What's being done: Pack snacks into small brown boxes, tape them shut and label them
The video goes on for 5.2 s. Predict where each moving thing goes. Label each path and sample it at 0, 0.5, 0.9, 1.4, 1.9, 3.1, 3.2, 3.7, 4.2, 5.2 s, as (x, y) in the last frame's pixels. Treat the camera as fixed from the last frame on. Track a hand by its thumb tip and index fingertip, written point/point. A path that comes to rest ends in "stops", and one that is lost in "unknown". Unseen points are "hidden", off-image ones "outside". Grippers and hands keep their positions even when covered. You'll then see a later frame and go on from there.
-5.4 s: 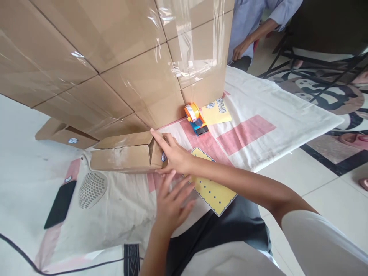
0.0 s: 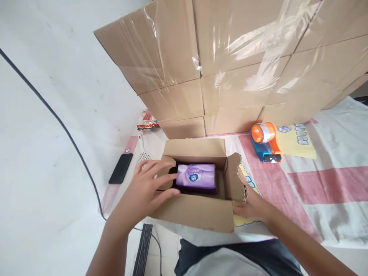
small brown cardboard box with tape marks: (198, 184) (190, 190) (193, 174) (196, 173) (194, 172) (196, 171) (197, 172) (192, 172) (193, 173) (181, 182)
left hand: (177, 188)/(179, 175) (160, 199)/(151, 172) (167, 180)/(169, 175) (179, 188)/(176, 179) (177, 188)/(173, 180) (180, 187)/(173, 181) (179, 187)/(173, 181) (180, 188)/(175, 179) (180, 188)/(176, 180) (165, 201)/(161, 193)
right hand: (227, 209)/(225, 167) (219, 176)/(218, 156) (222, 176)/(219, 150) (232, 159)/(223, 149) (230, 179)/(227, 172) (229, 176)/(228, 176) (233, 174)/(231, 176) (232, 164)/(233, 157) (241, 165)/(236, 169) (246, 163)/(246, 153)

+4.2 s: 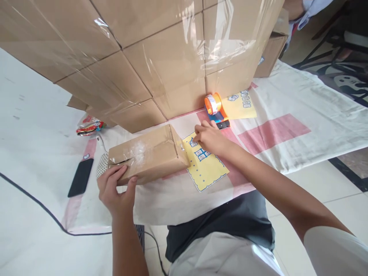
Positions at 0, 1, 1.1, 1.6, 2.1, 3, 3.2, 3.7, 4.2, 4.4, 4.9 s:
small brown cardboard box with tape marks: (148, 156) (137, 168) (137, 168) (140, 164) (145, 156) (133, 159) stops
orange and blue tape dispenser: (216, 110) (216, 110) (216, 110) (213, 110) (225, 122) (220, 141) (206, 147) (202, 138) (200, 139) (200, 140) (200, 142)
small blue and white sticker: (178, 156) (178, 156) (178, 156) (178, 156) (180, 149) (171, 149) stops
left hand: (135, 174)/(127, 167) (121, 191)/(113, 184) (121, 191)/(113, 185) (128, 185)/(118, 178) (123, 177)/(117, 168) (216, 181)/(215, 173) (194, 173)/(194, 169) (201, 161)/(201, 166) (204, 163)/(203, 169) (206, 165)/(204, 169) (207, 166)/(205, 171)
right hand: (199, 137)/(195, 143) (197, 134)/(197, 124) (187, 144)/(185, 136) (208, 112)/(213, 102) (216, 122)/(226, 108) (229, 121)/(225, 127) (209, 137)/(210, 140) (201, 133)/(205, 137) (200, 128)/(203, 133) (200, 126)/(204, 133) (197, 124)/(202, 133)

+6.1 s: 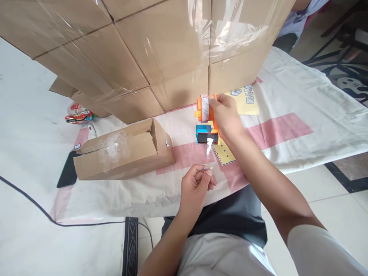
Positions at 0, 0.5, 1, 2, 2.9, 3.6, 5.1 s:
orange and blue tape dispenser: (207, 120) (208, 124) (210, 118) (213, 106) stops
strip of clear tape: (209, 152) (210, 156) (205, 151) (144, 165) (109, 149) (112, 138) (121, 140)
left hand: (213, 169)/(210, 174) (213, 164)/(209, 168) (205, 158)/(203, 161) (147, 172)/(138, 170) (92, 169)/(105, 173) (125, 156)/(111, 144) (124, 156)/(129, 147)
right hand: (207, 93)/(209, 103) (205, 103)/(210, 111) unknown

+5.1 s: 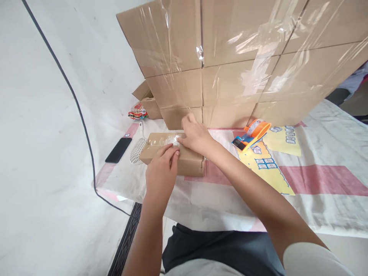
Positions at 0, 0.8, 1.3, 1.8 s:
small brown cardboard box with tape marks: (174, 154) (176, 154) outside (340, 103)
strip of clear tape: (175, 142) (173, 147) outside hidden
left hand: (177, 154)/(180, 149) (184, 174)/(177, 159) (199, 185)/(200, 186) (197, 186)/(199, 190)
right hand: (180, 137)/(183, 130) (191, 170)/(195, 147) outside (326, 111)/outside

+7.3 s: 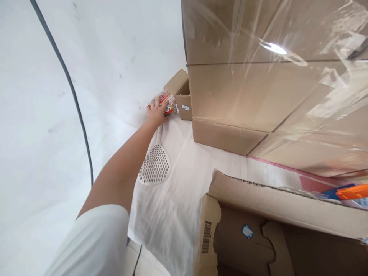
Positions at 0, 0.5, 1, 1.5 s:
white and red snack packet: (166, 104) (196, 137) (290, 240) (262, 255)
brown cardboard box with barcode flap: (276, 234) (271, 245) (260, 267) outside

